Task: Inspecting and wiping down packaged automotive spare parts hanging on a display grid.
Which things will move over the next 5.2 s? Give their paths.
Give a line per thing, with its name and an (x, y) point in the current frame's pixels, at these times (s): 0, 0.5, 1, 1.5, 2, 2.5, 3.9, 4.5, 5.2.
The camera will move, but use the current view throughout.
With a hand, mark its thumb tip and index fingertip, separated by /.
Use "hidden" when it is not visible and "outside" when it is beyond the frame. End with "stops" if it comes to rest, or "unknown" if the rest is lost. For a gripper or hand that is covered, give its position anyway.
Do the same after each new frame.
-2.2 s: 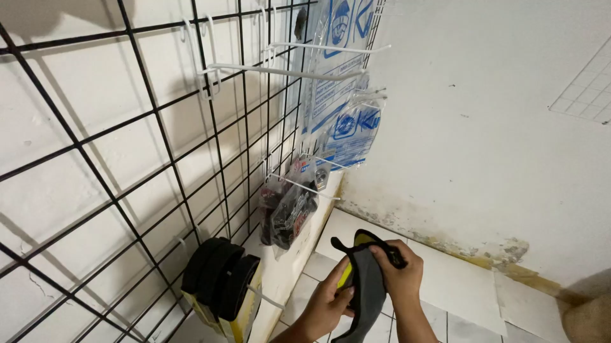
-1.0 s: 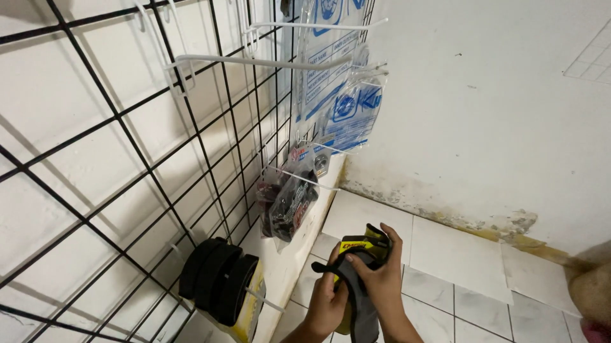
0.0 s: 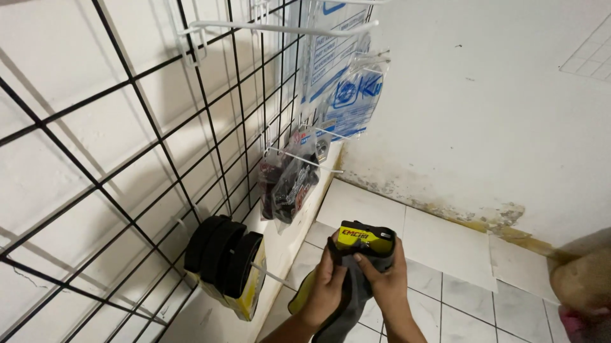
gray and yellow-green cleaning cloth: (355, 284) (357, 276) (358, 276) (357, 275) (357, 274) (357, 273) (358, 270) (370, 263) (371, 265)
left hand: (345, 268)/(341, 232) (351, 274)/(343, 238) (349, 276)/(337, 236) (353, 281)/(345, 244) (351, 280)/(340, 237) (352, 283)/(342, 239) (347, 270)/(339, 233) (344, 279)/(334, 230) (350, 272)/(337, 231)
right hand: (357, 258)/(377, 233) (364, 255)/(379, 238) (363, 261)/(376, 235) (365, 264)/(379, 230) (366, 265)/(380, 231) (368, 264)/(381, 234) (360, 257)/(375, 230) (364, 276)/(383, 223) (365, 267)/(387, 226)

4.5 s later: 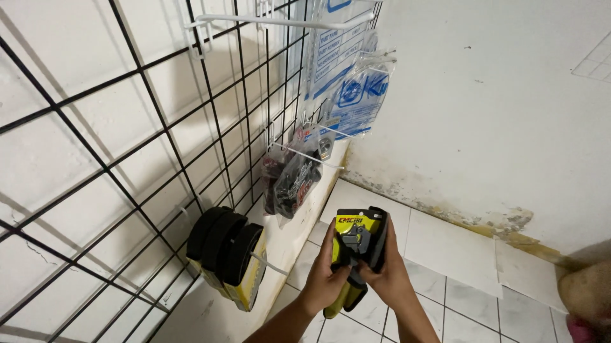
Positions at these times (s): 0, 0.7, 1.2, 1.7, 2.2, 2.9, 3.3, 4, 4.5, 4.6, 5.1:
gray and yellow-green cleaning cloth: (370, 255) (371, 258) (368, 263) (362, 271) (366, 270) (379, 270) (366, 268) (353, 265) (362, 266) (366, 264) (358, 273)
yellow EMC brake pad package: (354, 238) (358, 237) (362, 241) (368, 245) (363, 238) (361, 244) (354, 232) (354, 229) (360, 233) (365, 232) (363, 238)
left hand: (344, 271)/(335, 222) (349, 264)/(339, 223) (352, 267)/(340, 229) (353, 272)/(345, 235) (338, 253)/(340, 225) (337, 243)/(344, 234) (337, 250)/(337, 233) (337, 250)/(341, 220) (345, 265)/(346, 225) (350, 259)/(349, 227) (338, 270)/(340, 230)
right hand: (364, 268)/(385, 216) (365, 259)/(388, 219) (365, 260)/(392, 227) (368, 258)/(381, 234) (373, 253)/(377, 231) (381, 253)/(378, 244) (370, 246)/(373, 235) (360, 251)/(372, 226) (369, 249)/(375, 230) (379, 246)/(381, 230) (357, 257)/(374, 227)

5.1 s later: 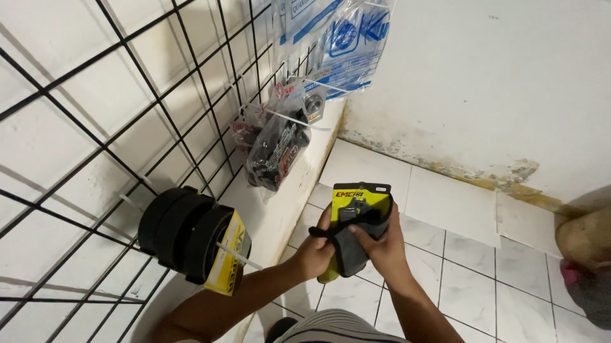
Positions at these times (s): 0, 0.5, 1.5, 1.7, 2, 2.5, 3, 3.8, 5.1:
gray and yellow-green cleaning cloth: (353, 248) (362, 258) (351, 263) (359, 266) (374, 247) (381, 262) (381, 254) (380, 254) (357, 257)
yellow EMC brake pad package: (359, 210) (358, 210) (358, 219) (364, 224) (358, 224) (363, 235) (365, 228) (366, 227) (364, 212)
left hand: (333, 244)/(334, 203) (337, 252)/(332, 198) (341, 250)/(333, 201) (342, 256)/(341, 208) (345, 261)/(348, 216) (345, 257)/(352, 219) (346, 256)/(351, 214) (347, 257)/(353, 214) (337, 247)/(337, 198)
right hand: (353, 231)/(371, 199) (366, 238)/(370, 221) (353, 244)/(371, 211) (365, 247)/(373, 227) (391, 222)/(392, 215) (389, 237)/(389, 231) (392, 235)/(389, 234) (392, 232)/(388, 231) (380, 236)/(370, 223)

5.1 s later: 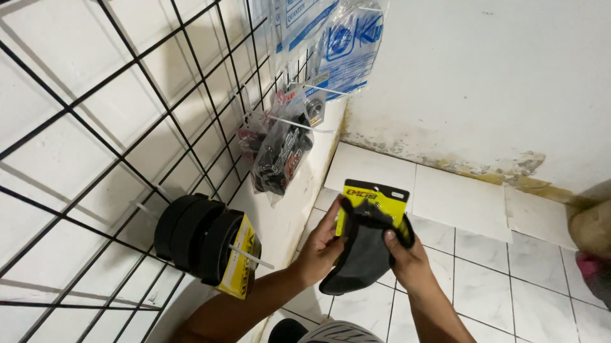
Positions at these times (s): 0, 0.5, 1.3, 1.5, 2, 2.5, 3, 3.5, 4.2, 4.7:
gray and yellow-green cleaning cloth: (366, 255) (367, 253) (396, 244) (389, 234) (391, 237) (386, 238) (384, 241) (376, 232) (364, 240) (368, 245)
yellow EMC brake pad package: (370, 210) (369, 207) (368, 224) (367, 224) (367, 231) (363, 245) (364, 245) (367, 205) (370, 209) (377, 214)
left hand: (345, 246)/(343, 198) (347, 243)/(337, 196) (348, 244)/(358, 203) (349, 243)/(356, 200) (351, 248)/(365, 212) (352, 251)/(368, 213) (353, 249)/(366, 225) (347, 234)/(347, 196) (343, 249)/(347, 201) (351, 249)/(354, 209)
right hand: (388, 234)/(377, 222) (393, 231)/(379, 220) (393, 219)/(394, 207) (393, 208)/(392, 206) (395, 207)/(393, 213) (379, 215)/(380, 213) (377, 207)/(379, 207) (389, 211)/(393, 193) (367, 225)/(377, 207) (380, 223)/(382, 214)

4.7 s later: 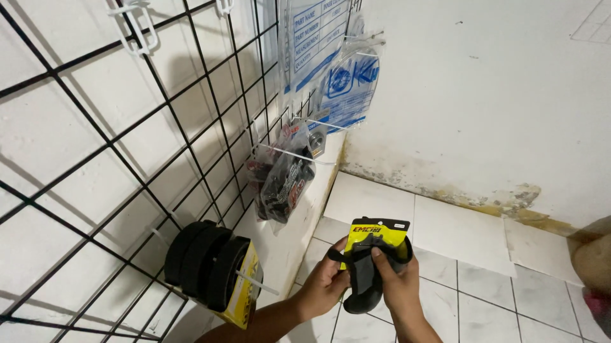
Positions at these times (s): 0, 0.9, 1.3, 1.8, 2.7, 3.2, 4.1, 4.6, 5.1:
left hand: (348, 278)/(351, 238) (353, 274)/(349, 235) (349, 280)/(351, 242) (352, 277)/(352, 235) (350, 276)/(346, 231) (352, 278)/(356, 240) (348, 275)/(352, 235) (353, 271)/(345, 227) (350, 274)/(346, 226)
right hand: (377, 252)/(378, 243) (374, 256)/(378, 237) (377, 253)/(381, 237) (378, 250)/(387, 228) (371, 262)/(386, 233) (379, 255)/(386, 235) (376, 253)/(384, 232) (370, 258)/(380, 232) (372, 254)/(382, 227)

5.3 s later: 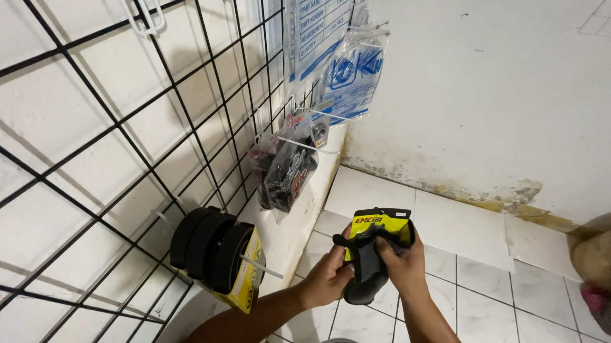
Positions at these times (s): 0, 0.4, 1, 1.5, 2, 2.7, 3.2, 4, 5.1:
gray and yellow-green cleaning cloth: (369, 265) (372, 264) (381, 267) (368, 262) (366, 268) (359, 263) (377, 256) (373, 252) (388, 270)
yellow EMC brake pad package: (377, 231) (374, 224) (377, 234) (378, 229) (367, 224) (365, 221) (366, 227) (366, 226) (366, 233)
left hand: (349, 273)/(353, 224) (352, 266)/(349, 215) (353, 265)/(356, 225) (353, 273)/(350, 279) (358, 273)/(350, 224) (356, 277)/(349, 227) (359, 276)/(348, 217) (352, 273)/(355, 222) (352, 257)/(345, 216)
right hand: (381, 243)/(386, 226) (386, 239)/(383, 226) (397, 238)/(392, 234) (364, 244)/(397, 211) (355, 244)/(399, 199) (354, 241)/(395, 198) (368, 261)/(400, 204) (358, 263)/(395, 201) (386, 264)/(400, 206)

